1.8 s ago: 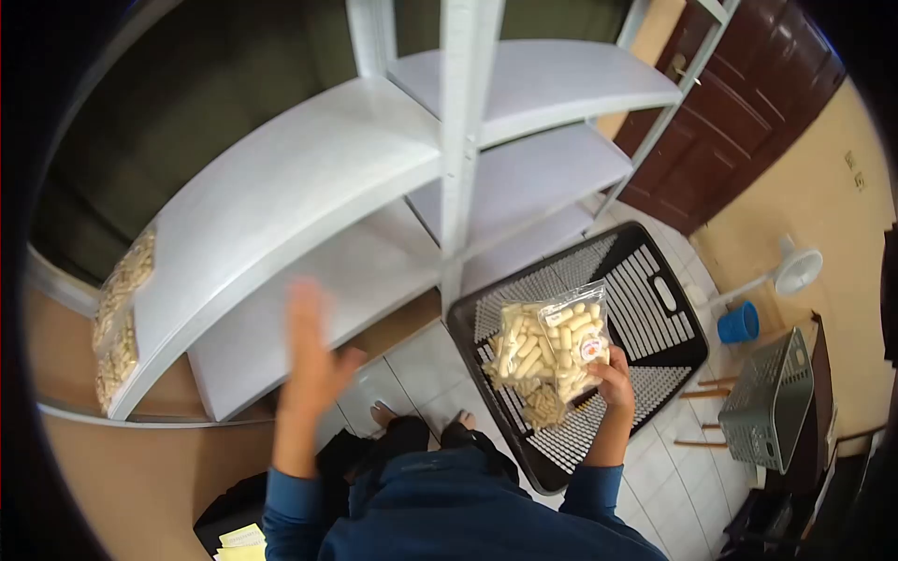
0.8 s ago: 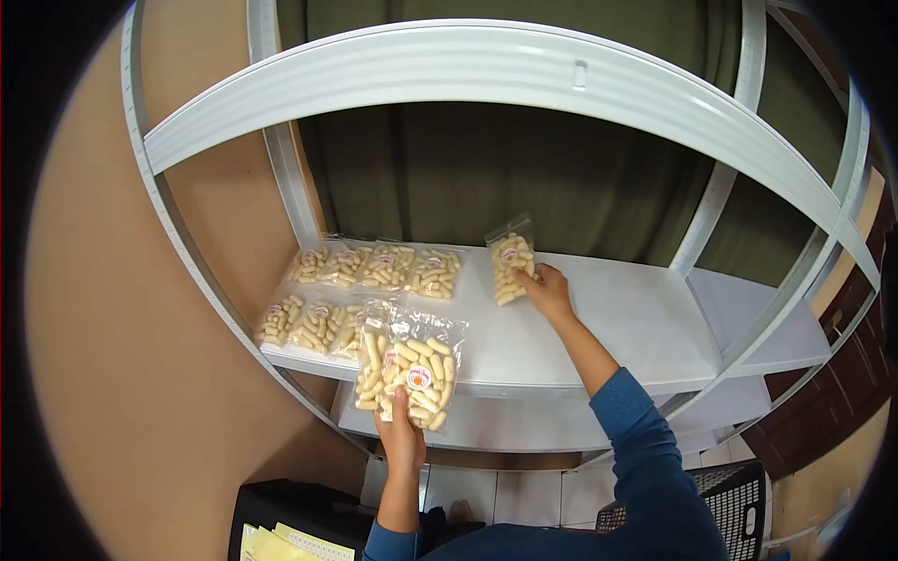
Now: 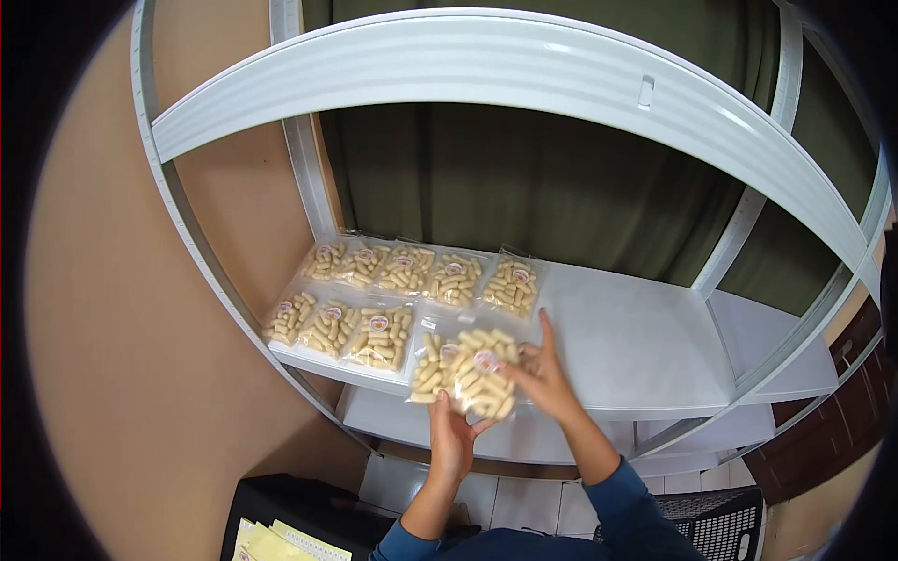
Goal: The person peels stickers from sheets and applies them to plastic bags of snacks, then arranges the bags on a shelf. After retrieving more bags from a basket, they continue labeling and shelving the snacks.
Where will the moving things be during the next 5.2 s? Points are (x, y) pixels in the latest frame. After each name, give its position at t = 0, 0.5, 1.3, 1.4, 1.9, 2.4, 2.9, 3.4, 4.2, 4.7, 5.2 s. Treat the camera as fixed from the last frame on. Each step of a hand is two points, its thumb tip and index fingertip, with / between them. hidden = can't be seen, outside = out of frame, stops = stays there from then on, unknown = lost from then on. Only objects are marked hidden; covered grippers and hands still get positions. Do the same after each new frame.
clear bag of snacks: (484, 370) (524, 363) (525, 366) (525, 366) (520, 358) (503, 349) stops
clear bag of snacks: (438, 367) (447, 360) (447, 348) stops
left hand: (444, 391)/(443, 373) (437, 401)/(408, 379) (487, 398)/(454, 348) (488, 395)/(454, 346) (559, 423)/(542, 371) (551, 411)/(525, 362) (550, 411)/(525, 365) (545, 409)/(529, 363) (586, 451)/(613, 422) (582, 453)/(614, 423) (577, 448)/(608, 419)
right hand: (504, 361)/(532, 314) (537, 355)/(541, 329) (528, 295)/(526, 272) (523, 296)/(521, 272) (516, 300)/(522, 276) (452, 282)/(451, 270) (538, 298)/(537, 271) (727, 522)/(735, 516) outside outside outside

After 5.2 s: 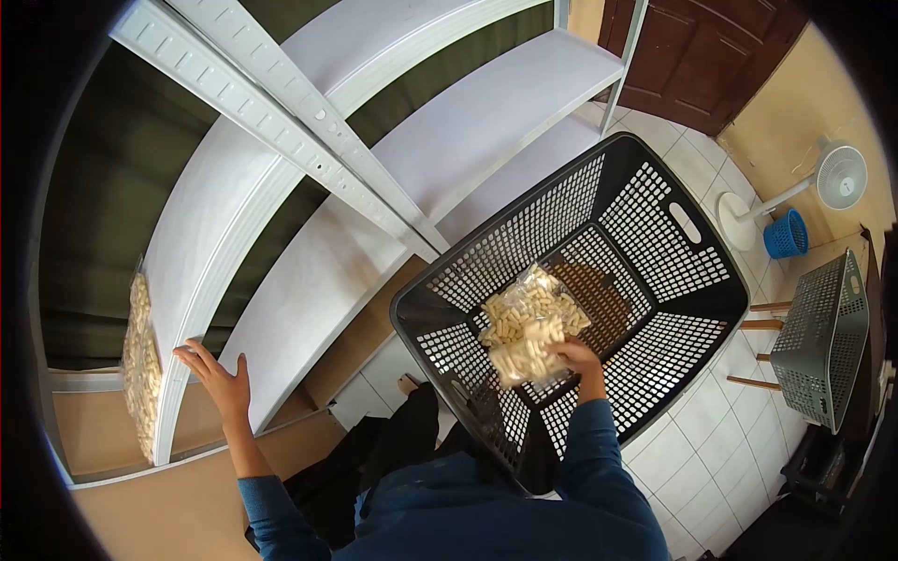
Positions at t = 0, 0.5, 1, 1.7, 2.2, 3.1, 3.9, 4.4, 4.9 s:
clear bag of snacks: hidden hidden (348, 243) (132, 265) (158, 282) (132, 287) stops
clear bag of snacks: (530, 356) (511, 325) (301, 303) (151, 375) (152, 409) (145, 413) (135, 320) (150, 322) (146, 339)
clear bag of snacks: hidden hidden (270, 333) (148, 403) (154, 433) (147, 435) (142, 413) (149, 452) (142, 424)
left hand: (234, 354)/(187, 338) (237, 359)/(182, 340) (228, 376)/(201, 329) (163, 414)/(161, 381) (163, 448)/(160, 420) (158, 454)/(155, 425) (164, 425)/(151, 420) (162, 463)/(158, 465) (161, 441)/(152, 437)
right hand: (543, 350)/(541, 345) (518, 324)/(529, 326) (345, 288)/(345, 238) (118, 290)/(128, 260) (149, 254)/(127, 256) (134, 302)/(123, 278) (120, 279)/(115, 248) (140, 305)/(143, 285) (149, 350)/(148, 308)

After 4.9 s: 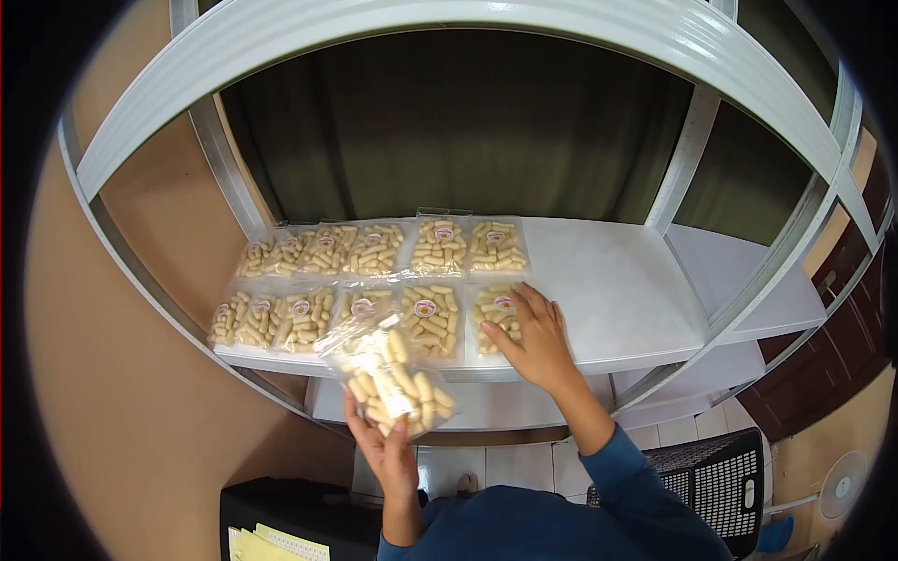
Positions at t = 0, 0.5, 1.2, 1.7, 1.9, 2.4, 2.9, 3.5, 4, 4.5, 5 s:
clear bag of snacks: (390, 379) (467, 372) (565, 242) (551, 244) (544, 250) stops
clear bag of snacks: hidden hidden hidden hidden hidden hidden hidden (608, 514) (604, 525) (712, 461) (621, 324)
clear bag of snacks: hidden hidden hidden hidden hidden hidden hidden hidden hidden (728, 461) (666, 302)
left hand: (400, 423)/(345, 385) (459, 407)/(420, 358) (476, 271)/(467, 240) (475, 276)/(459, 238) (516, 302)/(501, 250) (535, 303)/(529, 246) (642, 396)/(657, 348) (637, 375)/(651, 339) (638, 375)/(652, 340) (686, 457)/(692, 396) (612, 353)/(588, 303)
right hand: (488, 330)/(515, 295) (486, 438)/(509, 359) (568, 258)/(566, 236) (543, 258)/(547, 241) (537, 264)/(540, 242) (560, 265)/(574, 229) (697, 509)/(696, 513) (608, 517)/(612, 538) (598, 524)/(602, 535) (701, 476)/(716, 459) (669, 307)/(665, 301)

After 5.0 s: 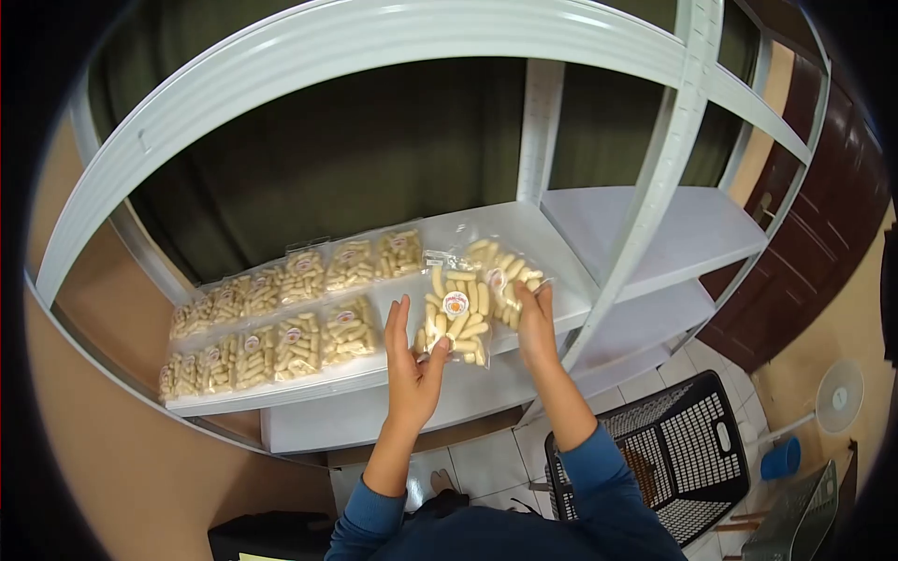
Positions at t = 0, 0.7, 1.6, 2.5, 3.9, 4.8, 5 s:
clear bag of snacks: (456, 311) (428, 312) (405, 308) (409, 315) stops
clear bag of snacks: (505, 278) (475, 248) (452, 238) (444, 239) stops
clear bag of snacks: hidden hidden hidden hidden (606, 495) (514, 387) (502, 299)
clear bag of snacks: hidden hidden hidden hidden (610, 485) (470, 396) (434, 408)
left hand: (444, 343)/(408, 300) (486, 369)/(457, 319) (461, 376)/(441, 325) (456, 384)/(430, 333) (531, 499)/(531, 457) (474, 419)/(461, 387) (411, 413)/(416, 383)
right hand: (515, 281)/(522, 275) (479, 274)/(478, 256) (408, 253)/(412, 238) (516, 300)/(521, 278) (605, 491)/(612, 498) (516, 418)/(530, 393) (510, 295)/(532, 269)

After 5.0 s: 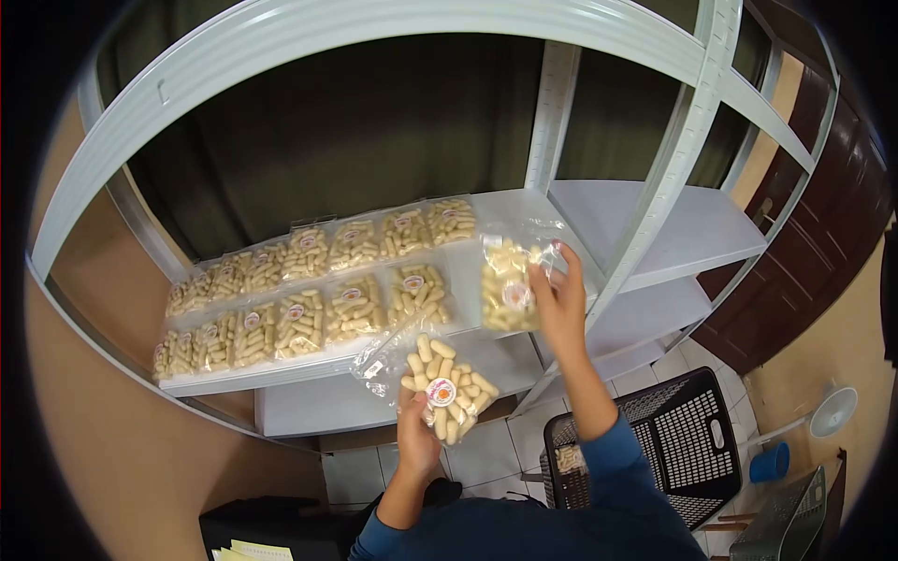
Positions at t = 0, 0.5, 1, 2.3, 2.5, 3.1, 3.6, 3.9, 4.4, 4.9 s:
clear bag of snacks: (514, 280) (482, 282) stops
clear bag of snacks: (441, 388) (418, 388) (434, 373) (498, 215) stops
clear bag of snacks: (607, 448) (607, 448) (607, 448) (607, 448) (607, 448) (607, 448) (596, 454) (650, 442) (491, 403) (389, 419)
clear bag of snacks: (577, 457) (577, 457) (577, 457) (577, 457) (577, 457) (577, 457) (561, 464) (615, 455) (495, 448) (410, 457)
left hand: (419, 392)/(423, 362) (395, 388)/(409, 365) (420, 376)/(415, 349) (453, 363)/(430, 330) (448, 364)/(425, 329) (445, 357)/(438, 332) (455, 357)/(449, 333) (440, 368)/(422, 337) (492, 477)/(474, 420) (156, 394)/(135, 365)
right hand: (524, 276)/(544, 252) (488, 260)/(502, 235) (460, 282)/(465, 259) (511, 211)/(525, 201) (543, 245)/(553, 229) (598, 481)/(601, 487) (581, 461)/(576, 468) (633, 458)/(628, 458) (517, 439)/(513, 418) (410, 442)/(407, 427)

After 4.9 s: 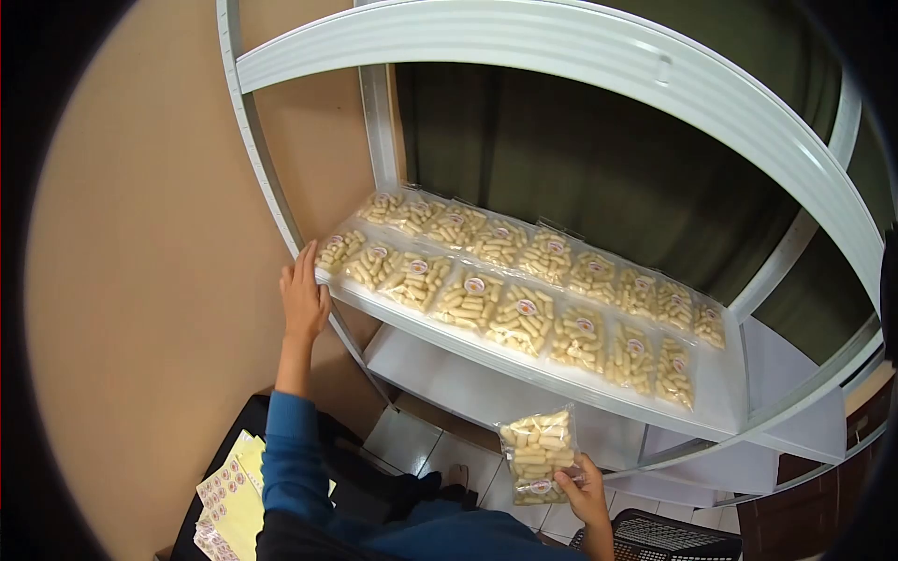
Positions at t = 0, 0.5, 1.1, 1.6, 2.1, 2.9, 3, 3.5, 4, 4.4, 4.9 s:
clear bag of snacks: (539, 442) (525, 454) (550, 454) (581, 461) (592, 468) (623, 489) (626, 491) (710, 497) (674, 477) (770, 315) (728, 335)
clear bag of snacks: (536, 482) (525, 494) (547, 503) (579, 505) (595, 511) (623, 529) (626, 529) (685, 515) (648, 498) (609, 494) (595, 481)
left hand: (319, 285)/(314, 245) (356, 286)/(358, 238) (453, 331)/(465, 289) (532, 359)/(537, 330) (623, 391)/(624, 356) (688, 420)/(688, 385) (703, 421)/(703, 385) (707, 460)/(717, 443) (651, 493)/(657, 478) (615, 459)/(618, 466) (597, 434)/(603, 444)
right hand: (556, 473)/(559, 460) (542, 487)/(546, 473) (562, 494)/(568, 478) (590, 498)/(595, 485) (602, 506)/(607, 493) (625, 526)/(630, 515) (627, 528)/(633, 516) (693, 516)/(705, 501) (719, 472)/(735, 441) (786, 351)/(796, 338) (738, 356)/(742, 335)

